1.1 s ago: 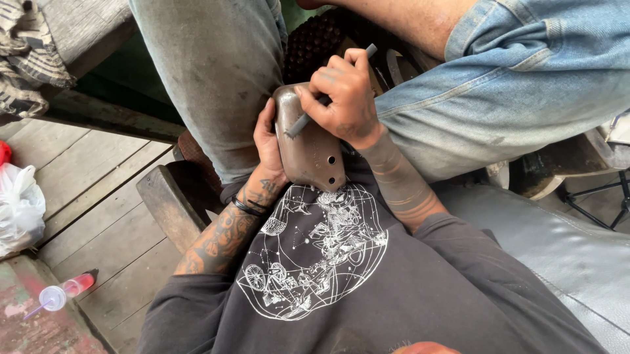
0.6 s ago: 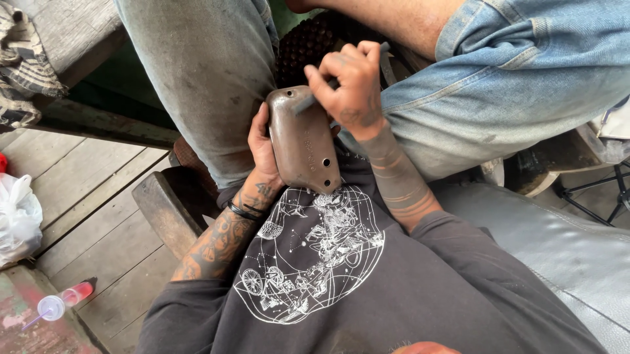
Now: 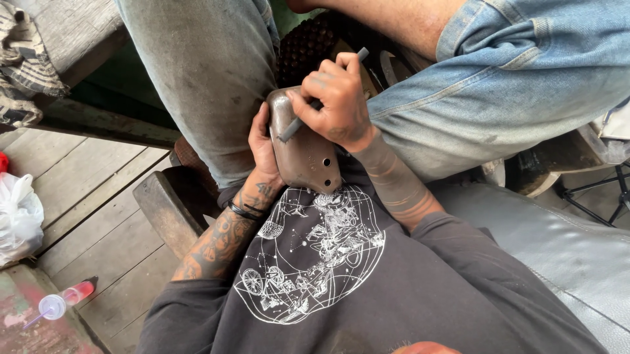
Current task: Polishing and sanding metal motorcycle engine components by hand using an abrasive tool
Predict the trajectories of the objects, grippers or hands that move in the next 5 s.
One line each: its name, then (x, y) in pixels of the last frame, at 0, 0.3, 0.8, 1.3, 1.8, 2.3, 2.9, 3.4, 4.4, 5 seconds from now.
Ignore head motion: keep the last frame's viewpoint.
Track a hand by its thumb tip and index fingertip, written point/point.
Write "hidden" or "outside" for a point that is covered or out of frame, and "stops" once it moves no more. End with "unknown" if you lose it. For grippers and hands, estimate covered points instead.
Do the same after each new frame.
gray abrasive stick: (324, 94) (328, 90) (337, 81) (334, 84) (327, 89) (336, 81) (325, 92) (328, 89) (323, 93) (327, 89)
right hand: (290, 85)/(312, 100) (294, 82)/(316, 99) (302, 72)/(322, 90) (298, 76)/(321, 93) (294, 81)/(317, 96) (300, 76)/(321, 92) (291, 87)/(314, 100) (294, 83)/(317, 98) (290, 89)/(314, 101) (293, 84)/(316, 98)

